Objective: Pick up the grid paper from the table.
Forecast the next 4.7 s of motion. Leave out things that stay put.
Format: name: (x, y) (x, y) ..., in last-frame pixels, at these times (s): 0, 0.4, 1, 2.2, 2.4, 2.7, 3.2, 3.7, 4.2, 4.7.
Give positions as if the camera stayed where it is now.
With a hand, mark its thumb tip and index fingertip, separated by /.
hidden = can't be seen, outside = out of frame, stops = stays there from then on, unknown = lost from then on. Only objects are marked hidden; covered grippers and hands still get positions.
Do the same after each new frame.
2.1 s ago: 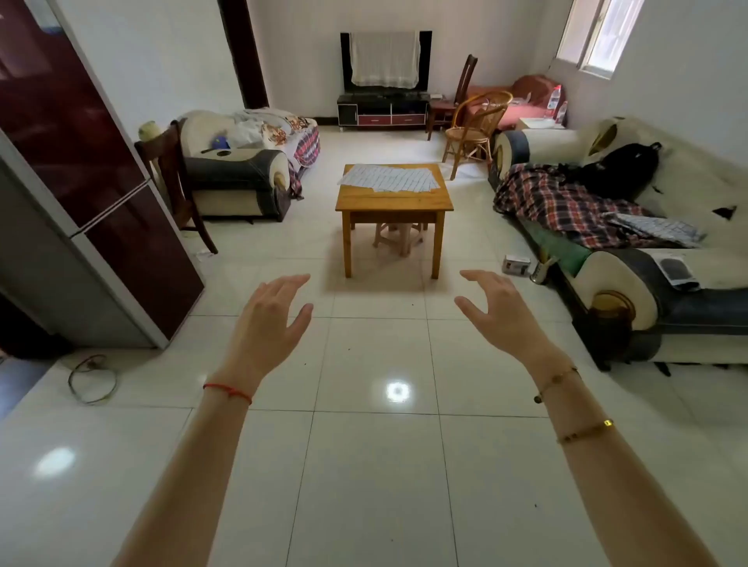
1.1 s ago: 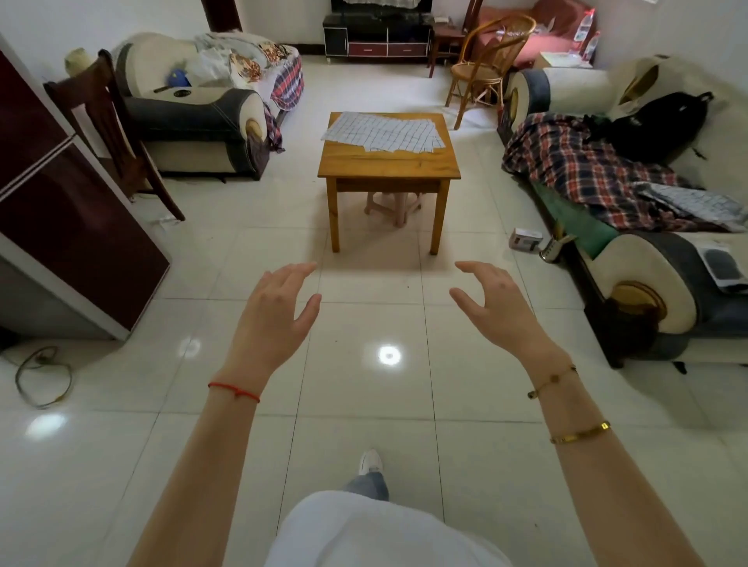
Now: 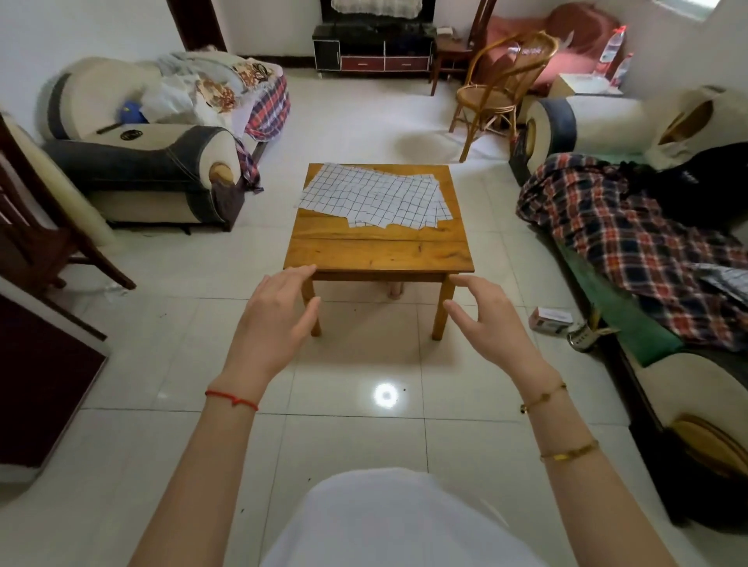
white grid paper sheet: (361, 195) (361, 195) (361, 195) (361, 195) (361, 195) (356, 196) (359, 189) (363, 184) (365, 175) (385, 148)
left hand: (316, 299)/(312, 264) (325, 231)/(321, 207) (314, 143)/(314, 132) (295, 189)/(291, 188) (296, 196)/(289, 195) (295, 202)/(291, 205) (316, 184)/(314, 187) (331, 165)/(336, 155) (358, 130)/(354, 133) (345, 92)/(341, 93)
right hand: (445, 301)/(450, 275) (423, 231)/(426, 214) (380, 149)/(384, 141) (332, 186)/(332, 185) (327, 191)/(327, 188) (328, 195)/(327, 193) (316, 192)/(318, 187) (340, 166)/(341, 169) (366, 125)/(366, 128) (409, 76)/(410, 81)

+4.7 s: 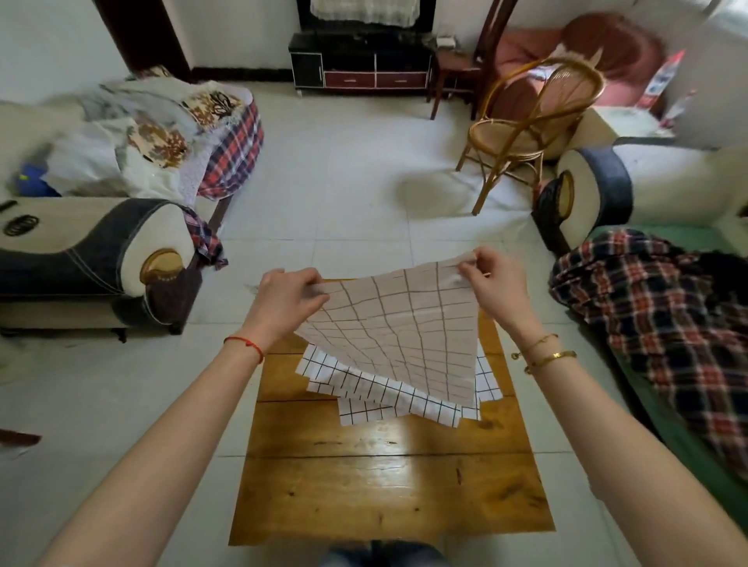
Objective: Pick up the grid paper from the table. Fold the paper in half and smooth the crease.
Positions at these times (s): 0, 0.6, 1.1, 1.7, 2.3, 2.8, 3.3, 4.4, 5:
white grid paper sheet: (403, 333) (384, 316) (381, 325) (378, 349) (383, 392) (383, 379) (385, 379) (385, 406) (384, 411)
left hand: (330, 290)/(322, 287) (304, 265)/(305, 262) (284, 285)/(284, 276) (277, 292)/(280, 283) (310, 288)/(315, 282) (314, 308)/(316, 307) (318, 371)/(320, 369) (319, 359)/(317, 377) (325, 359)/(324, 370)
right hand: (462, 264)/(464, 271) (522, 255)/(523, 255) (535, 263)/(530, 268) (533, 283)/(529, 291) (478, 293)/(475, 302) (461, 304)/(457, 311) (467, 346)/(460, 352) (443, 354)/(443, 358) (433, 346)/(438, 356)

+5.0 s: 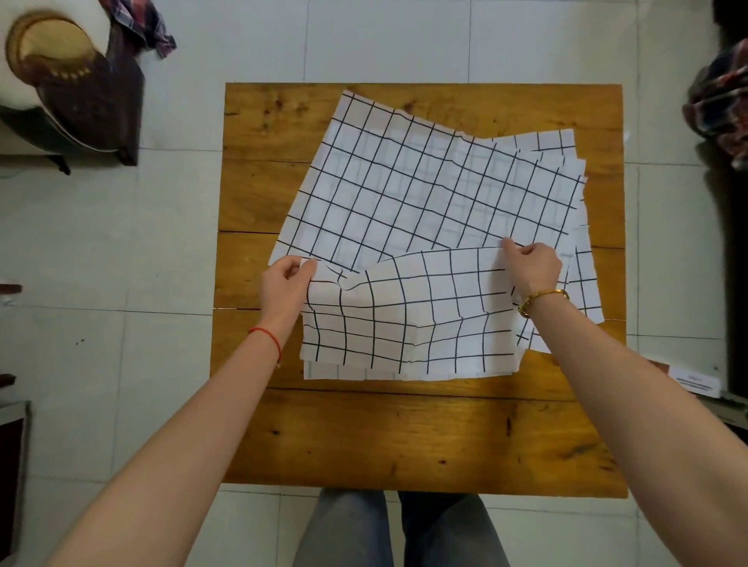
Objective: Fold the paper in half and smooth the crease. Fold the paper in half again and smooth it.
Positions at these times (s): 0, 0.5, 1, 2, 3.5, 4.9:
white grid paper sheet: (409, 316) (408, 307) (405, 300) (400, 298) (403, 300) (417, 304)
left hand: (314, 260)/(313, 275) (302, 254)/(297, 256) (323, 260)/(313, 237) (329, 284)/(317, 238) (315, 298)/(300, 297) (419, 313)/(414, 298)
right hand: (508, 239)/(513, 258) (517, 242)/(520, 245) (478, 236)/(488, 225) (426, 265)/(433, 236) (410, 307)/(409, 274) (433, 288)/(426, 283)

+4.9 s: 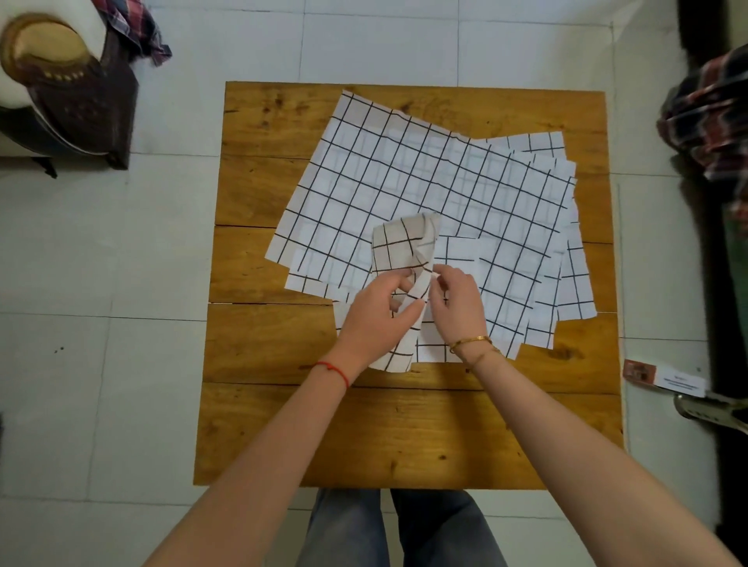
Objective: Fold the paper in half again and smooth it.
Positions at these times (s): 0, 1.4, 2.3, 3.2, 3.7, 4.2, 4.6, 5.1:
white grid paper sheet: (418, 292) (424, 302) (424, 298) (423, 299) (424, 298) (424, 298) (424, 296) (440, 293)
left hand: (422, 299)/(417, 285) (381, 291)/(385, 237) (381, 290)/(381, 242) (375, 386)/(376, 351) (371, 310)/(362, 300) (376, 305)/(365, 300) (375, 301)/(366, 296) (379, 291)/(372, 286)
right hand: (434, 278)/(426, 274) (415, 277)/(416, 244) (420, 275)/(414, 242) (419, 276)/(410, 242) (489, 291)/(494, 299) (469, 299)/(476, 300) (472, 294)/(479, 293) (501, 283)/(508, 284)

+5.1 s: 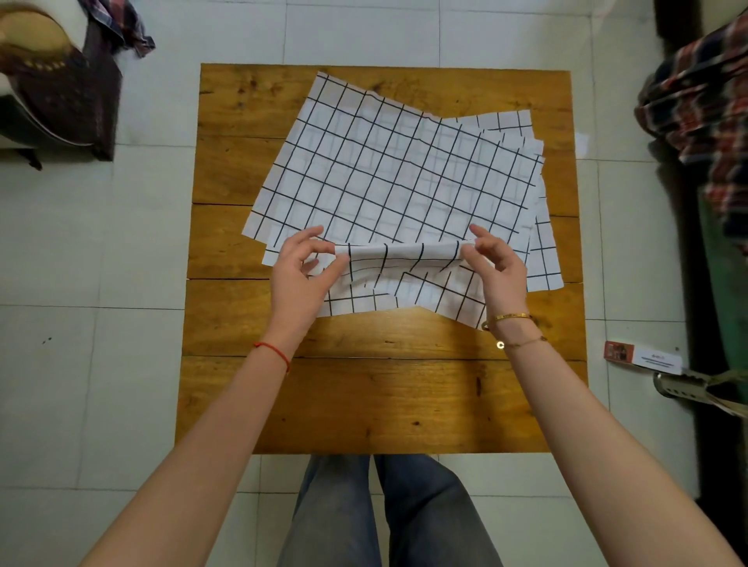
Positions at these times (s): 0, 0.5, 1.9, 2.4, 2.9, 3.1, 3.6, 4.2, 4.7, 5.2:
white grid paper sheet: (404, 257) (403, 290) (398, 297) (394, 293) (393, 295) (390, 296) (386, 297) (381, 299) (321, 322) (237, 374)
left hand: (345, 256)/(338, 250) (352, 273)/(341, 259) (345, 306)/(351, 262) (342, 361)/(346, 320) (343, 350)/(348, 315) (343, 342)/(346, 319) (352, 317)/(337, 319) (348, 303)/(332, 300) (292, 328)/(287, 321) (199, 385)/(193, 367)
right hand: (464, 247)/(470, 248) (461, 256)/(464, 260) (450, 302)/(453, 274) (382, 346)/(371, 316) (448, 359)/(441, 330) (439, 320)/(433, 311) (408, 263)/(405, 258) (396, 285)/(401, 280) (341, 317)/(346, 313) (254, 381)/(259, 388)

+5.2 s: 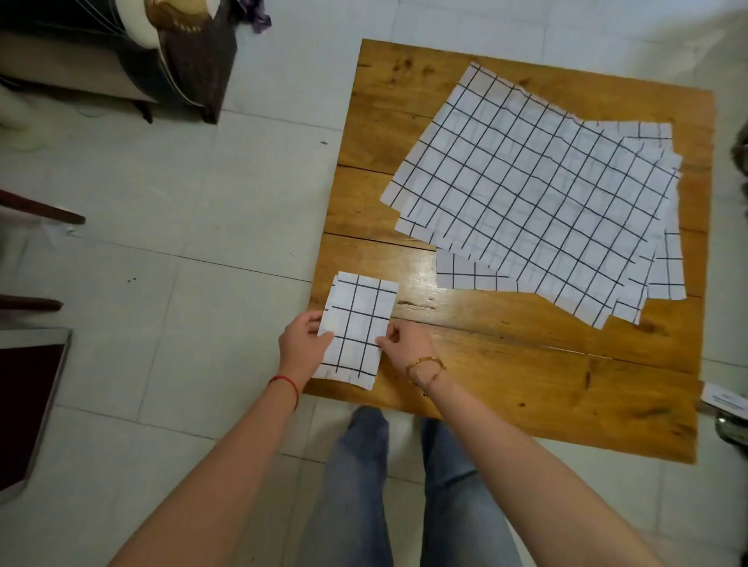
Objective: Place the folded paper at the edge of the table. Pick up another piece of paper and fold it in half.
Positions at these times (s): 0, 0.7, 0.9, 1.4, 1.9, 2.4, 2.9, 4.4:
white grid paper sheet: (355, 330) (340, 340) (345, 347) stops
white grid paper sheet: (532, 193) (532, 193) (532, 193) (532, 193) (532, 193) (538, 189) (561, 198) (575, 173)
left hand: (331, 331)/(324, 315) (303, 348)/(304, 326) (315, 330)/(318, 307) (409, 263)/(412, 239) (420, 231)/(416, 198) (416, 232)/(426, 198) (452, 273)/(479, 254) (480, 154)/(480, 157)
right hand: (379, 337)/(389, 343) (383, 347)/(384, 351) (409, 333)/(409, 336) (517, 278)/(517, 276) (514, 246)/(521, 235) (530, 240)/(529, 220) (507, 248)/(512, 238) (557, 185)/(568, 181)

